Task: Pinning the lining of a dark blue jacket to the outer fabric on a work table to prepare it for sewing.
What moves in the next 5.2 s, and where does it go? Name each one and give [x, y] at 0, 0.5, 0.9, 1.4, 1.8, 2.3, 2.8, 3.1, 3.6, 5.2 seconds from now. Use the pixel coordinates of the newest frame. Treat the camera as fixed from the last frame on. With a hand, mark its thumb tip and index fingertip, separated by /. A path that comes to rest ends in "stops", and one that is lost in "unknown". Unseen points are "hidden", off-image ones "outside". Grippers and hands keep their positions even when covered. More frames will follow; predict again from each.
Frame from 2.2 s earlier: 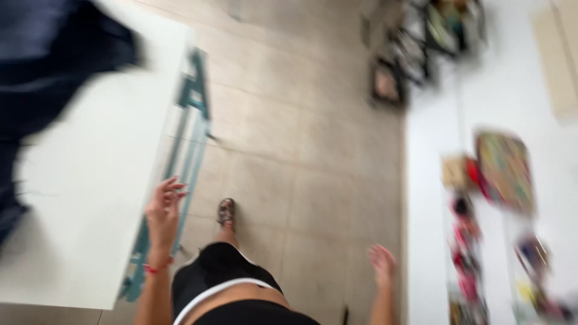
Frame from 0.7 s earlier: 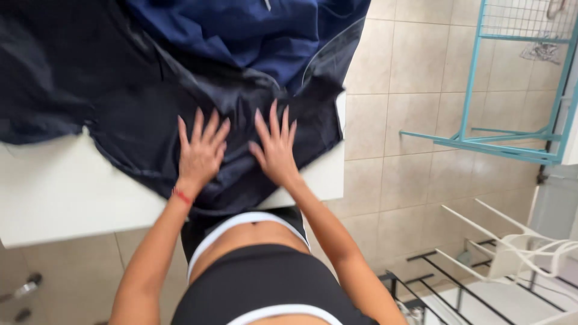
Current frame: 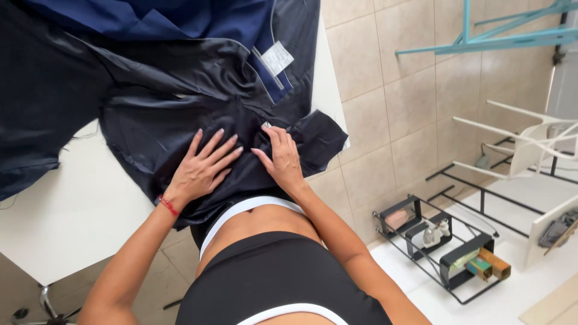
dark satin lining piece: [212, 153] [231, 157] [227, 164] [233, 156] [237, 154] [292, 168] [384, 101] [416, 99] [398, 48] outside
left hand: [231, 169]/[243, 149] [241, 126]/[249, 118] [252, 147]/[263, 145] [223, 107]/[230, 103] [238, 108]/[233, 107] [281, 185]/[277, 176] [308, 105]/[310, 107] [331, 130]/[331, 135] [324, 98]/[321, 94] [298, 30]/[276, 46]
right hand: [253, 151]/[262, 128] [261, 141]/[275, 127] [261, 145]/[270, 141] [259, 142]/[272, 142] [274, 144]/[269, 150] [339, 126]/[331, 125] [455, 51]/[454, 53] [501, 45]/[497, 47] outside unknown

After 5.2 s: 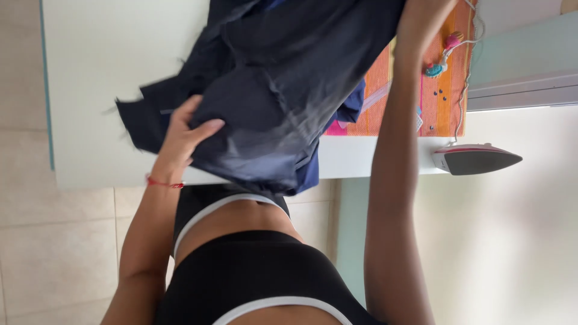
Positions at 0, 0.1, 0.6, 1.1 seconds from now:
dark satin lining piece: [284, 95] [265, 92] [247, 98] [232, 91]
left hand: [229, 124]/[223, 103] [204, 105]/[194, 90] [167, 123]/[164, 128] [130, 111]/[127, 115]

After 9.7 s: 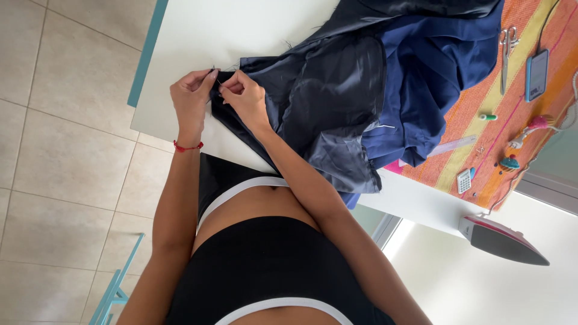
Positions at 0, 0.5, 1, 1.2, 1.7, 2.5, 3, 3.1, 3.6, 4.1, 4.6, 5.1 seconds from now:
dark satin lining piece: [316, 113] [316, 112] [316, 111] [315, 111] [314, 111] [314, 115] [301, 112] [301, 112] [273, 105] [262, 103] [292, 114] [314, 119]
left hand: [217, 69]/[215, 68] [220, 72]/[218, 70] [215, 71]/[213, 69] [214, 70]/[213, 69] [210, 69]/[209, 69] [234, 76]/[230, 68] [236, 75]/[226, 74] [234, 75]/[227, 75] [222, 78]/[214, 70] [217, 70]/[204, 66] [225, 77]/[215, 82] [240, 77]/[230, 88]
right hand: [222, 88]/[223, 87] [221, 87]/[224, 85] [217, 87]/[230, 83] [216, 89]/[229, 84] [223, 84]/[234, 79] [239, 73]/[241, 73] [396, 129]/[401, 120] [432, 153]/[441, 150] [470, 158]/[475, 159] [470, 154]/[473, 156] [458, 139]/[465, 135] [255, 89]/[256, 90]

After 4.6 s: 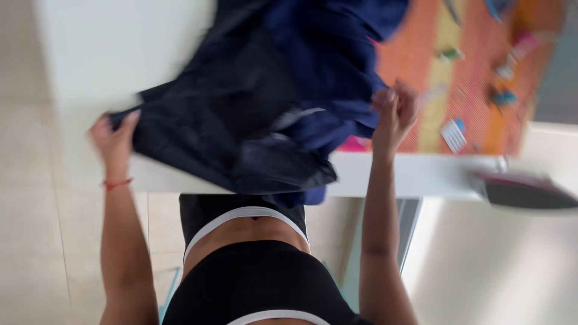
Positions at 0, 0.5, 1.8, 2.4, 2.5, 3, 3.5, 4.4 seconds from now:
dark satin lining piece: [226, 122] [226, 122] [222, 124] [223, 121] [224, 122] [222, 122] [210, 131] [214, 133]
left hand: [135, 108]/[128, 115] [134, 105]/[129, 118] [129, 108]/[129, 112] [131, 112]/[131, 111] [131, 113]/[132, 112] [124, 113]/[126, 114] [114, 116]/[116, 122] [165, 99]/[148, 90]
right hand: [391, 94]/[399, 86] [143, 113]/[147, 113] [139, 121]/[144, 126] [134, 122]/[140, 126] [134, 123]/[140, 126] [149, 112]/[153, 104] [168, 108]/[167, 99] [168, 83]/[170, 86]

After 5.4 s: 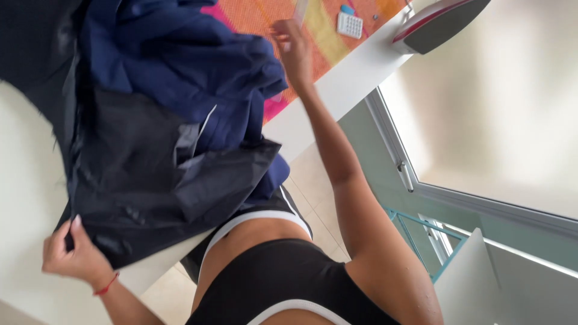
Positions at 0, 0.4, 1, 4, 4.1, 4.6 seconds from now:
dark satin lining piece: [149, 181] [141, 196] [161, 188] [156, 192] [162, 191] [168, 180]
left hand: [71, 215]/[71, 221] [72, 224]/[66, 225] [77, 219]/[74, 221] [65, 217]/[60, 218] [73, 221]/[69, 222] [85, 216]/[81, 216]
right hand: [269, 36]/[271, 32] [328, 5]/[334, 0] outside outside outside [117, 224]/[117, 215]

